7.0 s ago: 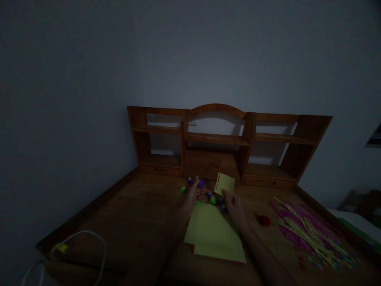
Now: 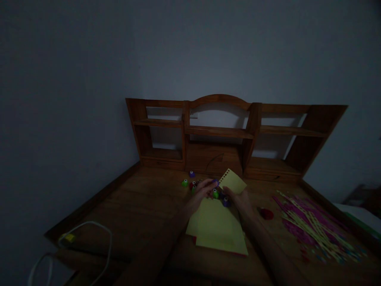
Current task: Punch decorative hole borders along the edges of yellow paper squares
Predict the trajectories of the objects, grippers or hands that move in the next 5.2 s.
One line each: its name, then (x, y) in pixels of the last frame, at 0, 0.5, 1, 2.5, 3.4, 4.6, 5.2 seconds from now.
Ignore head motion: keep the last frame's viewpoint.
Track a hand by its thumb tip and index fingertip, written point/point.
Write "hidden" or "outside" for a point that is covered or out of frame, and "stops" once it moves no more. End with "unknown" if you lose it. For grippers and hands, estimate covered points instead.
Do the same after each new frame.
purple craft punch: (215, 184) (216, 184) (217, 185) (214, 185) (218, 190) (217, 192) (218, 195)
left hand: (216, 184)/(218, 185) (217, 186)/(219, 184) (219, 188)/(220, 184) (220, 189)/(218, 184) (223, 196)/(221, 192) (221, 191)/(222, 192) (220, 191)/(222, 194)
right hand: (226, 187)/(228, 183) (225, 187)/(227, 185) (225, 187)/(227, 184) (226, 186)/(227, 189) (224, 186)/(227, 192) stops

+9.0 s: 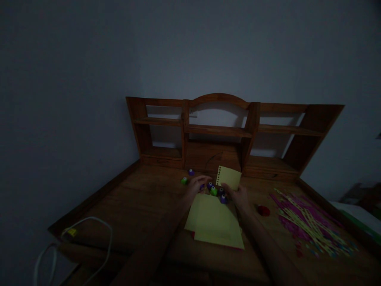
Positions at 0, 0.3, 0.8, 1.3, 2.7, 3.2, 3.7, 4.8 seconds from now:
small yellow paper square with punched holes: (228, 178) (222, 182) (218, 178) (214, 172) (215, 176) (228, 170) (233, 170) (266, 165)
left hand: (209, 178)/(210, 180) (215, 181)/(213, 182) (217, 186)/(212, 192) (210, 178)/(206, 189) (209, 177)/(204, 187) (204, 176)/(206, 175) (211, 190)/(210, 185) (208, 185)/(210, 180)
right hand: (224, 184)/(225, 186) (220, 188)/(221, 189) (229, 182)/(229, 184) (233, 179)/(229, 181) (232, 179)/(223, 178) (238, 180)/(233, 174) (243, 180)/(238, 177) (263, 178)/(269, 170)

